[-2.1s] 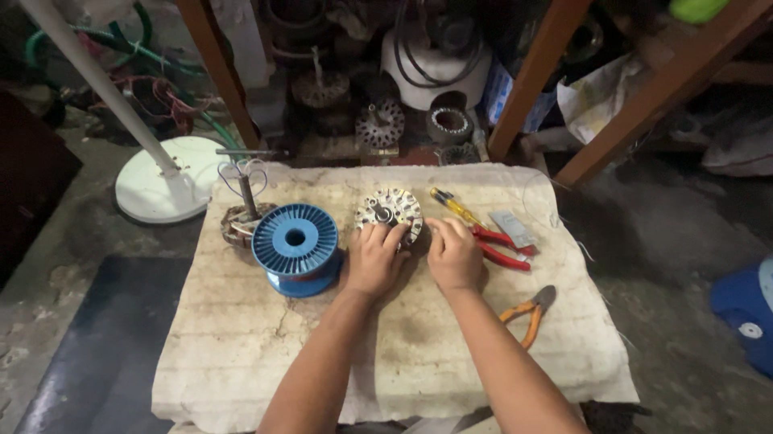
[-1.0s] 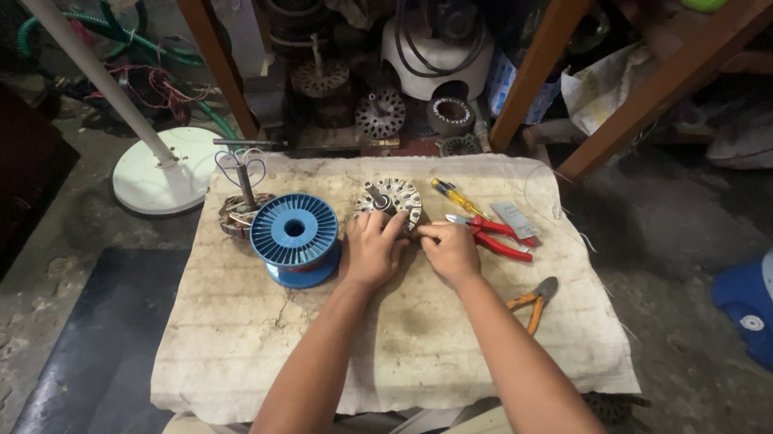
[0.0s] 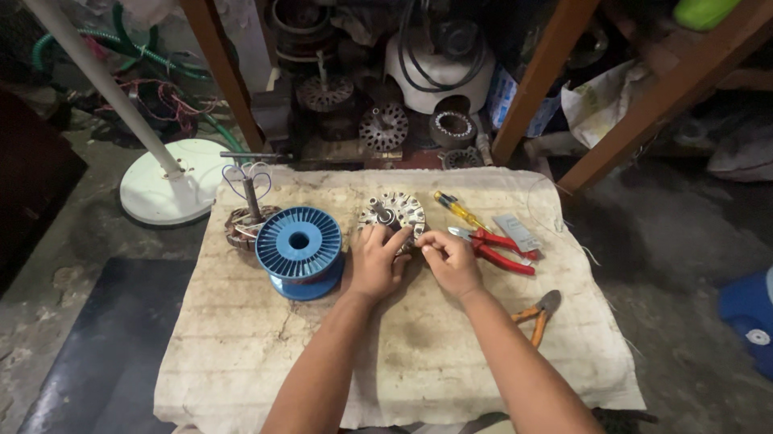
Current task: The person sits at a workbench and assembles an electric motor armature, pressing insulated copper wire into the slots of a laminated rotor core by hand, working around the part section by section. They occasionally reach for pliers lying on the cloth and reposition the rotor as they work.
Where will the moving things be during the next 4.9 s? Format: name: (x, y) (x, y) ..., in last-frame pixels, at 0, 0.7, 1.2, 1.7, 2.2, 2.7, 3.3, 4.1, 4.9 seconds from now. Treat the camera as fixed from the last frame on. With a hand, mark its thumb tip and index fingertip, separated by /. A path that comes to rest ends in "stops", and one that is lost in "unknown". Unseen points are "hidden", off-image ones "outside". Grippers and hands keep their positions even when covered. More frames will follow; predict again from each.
right hand: (425, 248)/(421, 243) (436, 243)/(428, 242) (440, 241)/(438, 231) (425, 234)/(422, 232) (452, 249)/(435, 246) (439, 251)/(431, 239) (423, 242)/(422, 241) (426, 233)/(424, 235) (422, 209)/(424, 210)

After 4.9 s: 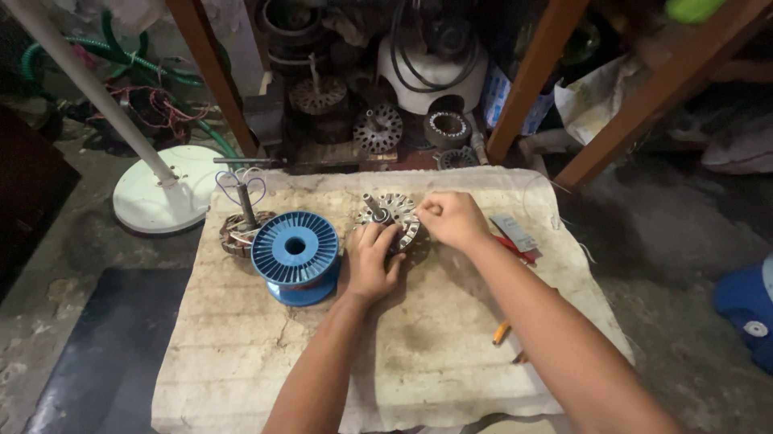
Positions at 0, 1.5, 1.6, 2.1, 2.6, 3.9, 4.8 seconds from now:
right hand: (419, 210)/(421, 211) (416, 255)/(415, 248) (416, 256)/(414, 248) (417, 257)/(413, 252) (420, 256)/(414, 257) (420, 240)/(414, 238) (418, 231)/(423, 217)

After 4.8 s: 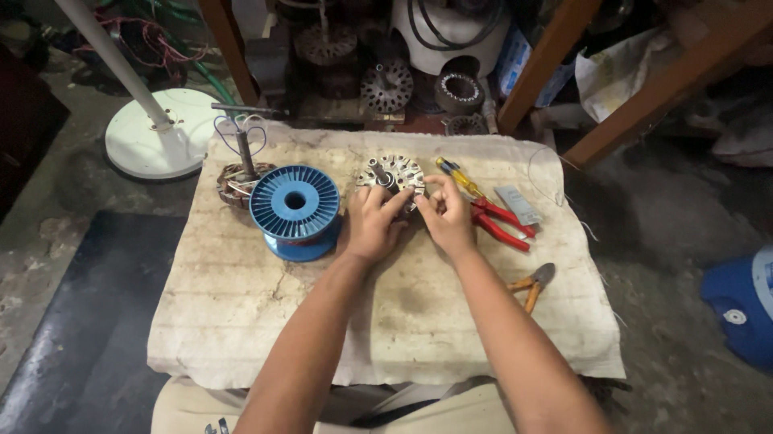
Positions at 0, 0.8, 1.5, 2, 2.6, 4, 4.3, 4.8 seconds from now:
right hand: (419, 198)/(424, 184) (423, 209)/(426, 211) (428, 208)/(421, 206) (421, 202)/(411, 193) (423, 200)/(420, 190) (431, 196)/(430, 189) (422, 209)/(424, 206) (424, 214)/(417, 208)

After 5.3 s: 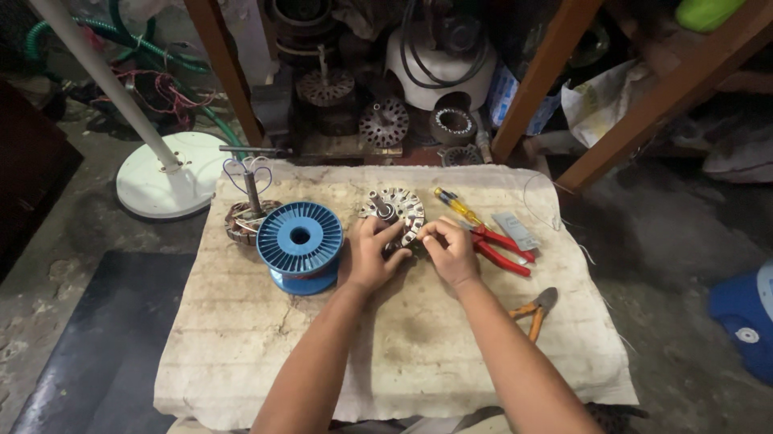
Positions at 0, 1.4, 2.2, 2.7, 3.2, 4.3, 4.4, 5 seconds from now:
right hand: (425, 237)/(421, 237) (434, 222)/(435, 219) (423, 240)/(424, 242) (431, 237)/(424, 236) (418, 236)/(408, 224) (429, 232)/(427, 226) (426, 236)/(425, 233) (430, 238)/(423, 236)

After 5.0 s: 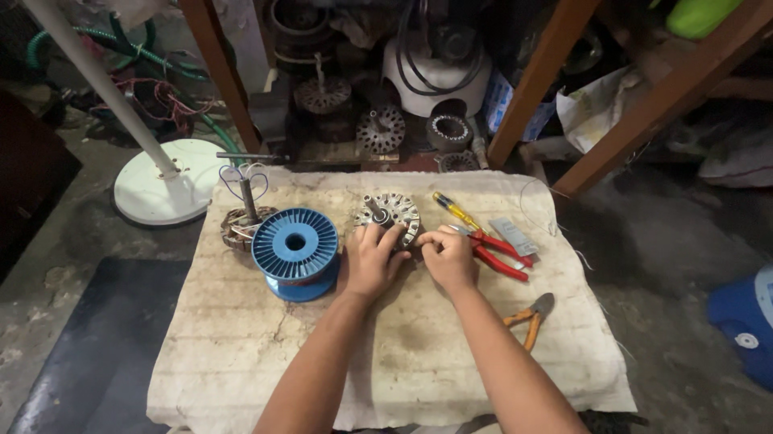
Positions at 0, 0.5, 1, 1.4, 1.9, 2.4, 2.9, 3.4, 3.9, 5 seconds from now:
left hand: (407, 255)/(402, 227) (409, 256)/(402, 228) (410, 260)/(406, 230) (409, 262)/(407, 230) (409, 264)/(401, 235) (407, 260)/(413, 244) (408, 257)/(408, 229) (407, 257)/(408, 228) (407, 257)/(408, 226) (407, 251)/(400, 222)
right hand: (427, 243)/(421, 242) (430, 236)/(426, 237) (433, 234)/(426, 236) (423, 232)/(429, 230) (421, 237)/(421, 231) (425, 237)/(418, 237) (425, 232)/(425, 229) (422, 230)/(424, 225) (432, 230)/(433, 220) (415, 246)/(419, 246)

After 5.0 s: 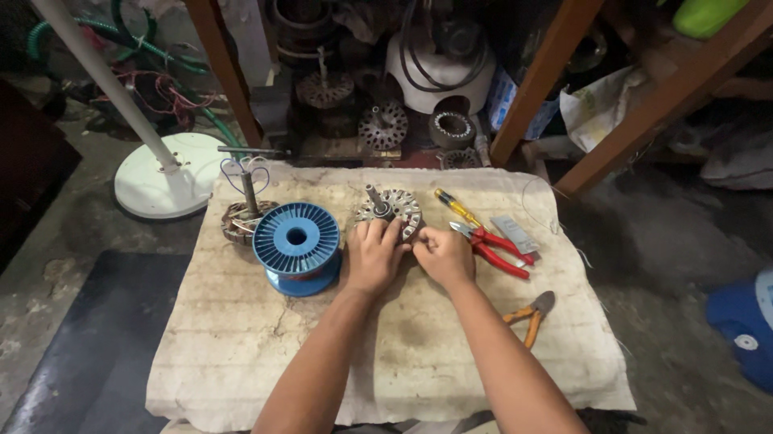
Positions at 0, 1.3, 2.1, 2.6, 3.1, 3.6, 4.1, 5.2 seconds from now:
left hand: (408, 248)/(401, 219) (410, 260)/(417, 229) (412, 260)/(405, 223) (409, 253)/(401, 222) (409, 254)/(404, 223) (410, 259)/(408, 230) (412, 259)/(410, 225) (409, 249)/(402, 220)
right hand: (416, 243)/(419, 244) (425, 236)/(417, 224) (425, 240)/(421, 234) (423, 237)/(421, 236) (430, 236)/(421, 232) (424, 230)/(416, 224) (434, 221)/(436, 216) (432, 237)/(425, 239)

